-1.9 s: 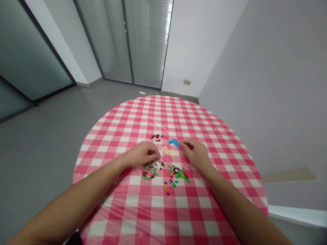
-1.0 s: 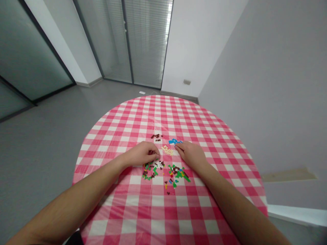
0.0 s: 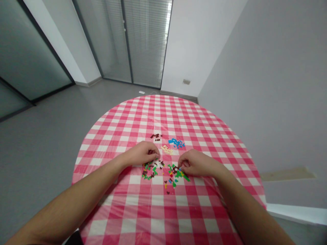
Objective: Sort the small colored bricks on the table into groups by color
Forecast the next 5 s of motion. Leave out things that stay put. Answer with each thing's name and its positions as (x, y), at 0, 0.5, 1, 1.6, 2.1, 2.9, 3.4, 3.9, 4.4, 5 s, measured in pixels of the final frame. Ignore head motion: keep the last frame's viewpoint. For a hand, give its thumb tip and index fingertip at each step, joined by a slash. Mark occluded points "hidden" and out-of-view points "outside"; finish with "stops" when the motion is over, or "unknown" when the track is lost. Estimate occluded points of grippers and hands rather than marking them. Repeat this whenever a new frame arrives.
small blue brick: hidden hidden (177, 159) (181, 150) (182, 144) (179, 147) hidden hidden hidden hidden
small blue brick: hidden hidden hidden hidden hidden hidden hidden hidden (179, 169) (180, 147)
right hand: (187, 167)/(178, 170) (185, 169)/(180, 173) (177, 160)/(178, 161) (181, 151)/(182, 149) (183, 145)/(180, 144) (181, 148)/(178, 147) (183, 146)/(180, 145) (182, 169)/(181, 170) (183, 168)/(184, 173) (180, 149)/(178, 149)

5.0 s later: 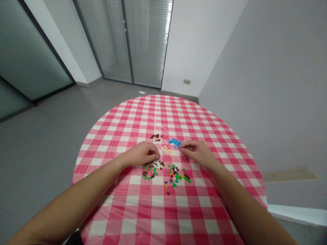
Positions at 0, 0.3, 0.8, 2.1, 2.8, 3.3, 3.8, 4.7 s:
small blue brick: (180, 148) (182, 144) (186, 144) (182, 148) hidden hidden hidden hidden
small blue brick: (171, 180) (171, 180) (171, 180) (171, 180) (171, 180) (170, 181) (170, 178) (183, 143)
right hand: (180, 150)/(179, 149) (182, 144)/(181, 144) (187, 145)/(186, 143) (184, 148)/(180, 149) (175, 183)/(169, 183) (175, 180)/(168, 183) (175, 181)/(172, 181) (182, 142)/(182, 142)

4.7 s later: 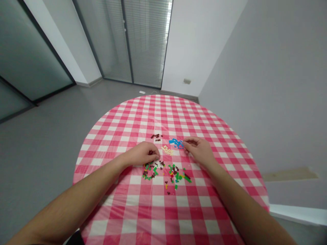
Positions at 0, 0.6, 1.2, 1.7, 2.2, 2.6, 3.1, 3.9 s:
right hand: (182, 142)/(183, 142) (183, 149)/(180, 149) (183, 153)/(178, 154) (183, 180)/(174, 182) (179, 179)/(174, 182) (179, 173)/(176, 170) (179, 178)/(175, 177) (179, 182)/(175, 184)

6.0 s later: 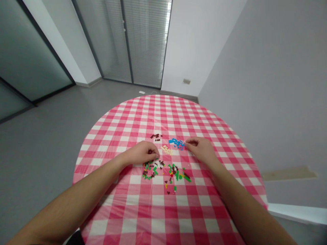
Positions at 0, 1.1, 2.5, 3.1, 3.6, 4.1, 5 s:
small dark brown brick: hidden hidden hidden hidden hidden (151, 162) (155, 155)
left hand: (156, 157)/(158, 159) (156, 147)/(159, 145) (147, 152)/(147, 154) (144, 161)/(144, 159) (143, 164)/(146, 167) (145, 164)/(147, 169) (154, 158)/(154, 162)
right hand: (187, 144)/(185, 144) (189, 150)/(186, 149) (188, 149)/(185, 150) (189, 147)/(187, 146) (183, 155)/(180, 155) (182, 158)/(180, 161) (181, 157)/(177, 157)

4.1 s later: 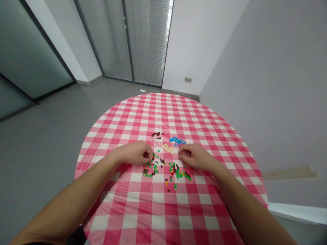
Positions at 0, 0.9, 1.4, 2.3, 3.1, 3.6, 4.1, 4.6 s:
small dark brown brick: (152, 159) (156, 153) (156, 145) (161, 140) hidden hidden hidden hidden
small cream brick: hidden hidden hidden hidden hidden hidden (171, 179) (176, 151)
left hand: (146, 161)/(148, 166) (155, 156)/(155, 160) (155, 149)/(155, 151) (156, 146)/(163, 145) (146, 147)/(154, 147) stops
right hand: (183, 156)/(181, 159) (182, 155)/(179, 155) (181, 155)/(178, 155) (181, 155)/(178, 155) (185, 173)/(176, 175) (178, 179)/(174, 182) (178, 179)/(175, 183) (178, 153)/(176, 155)

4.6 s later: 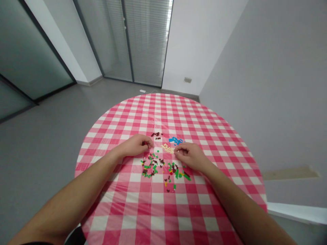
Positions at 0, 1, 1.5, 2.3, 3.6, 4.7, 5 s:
left hand: (145, 148)/(153, 149) (144, 155)/(148, 158) (146, 156)/(147, 159) (149, 155)/(152, 153) (145, 157)/(150, 159) (146, 152)/(151, 154) (148, 151)/(153, 153)
right hand: (176, 153)/(174, 155) (176, 148)/(174, 150) (176, 148)/(174, 150) (176, 149)/(173, 149) (178, 166)/(173, 169) (171, 169)/(168, 170) (164, 165)/(158, 161)

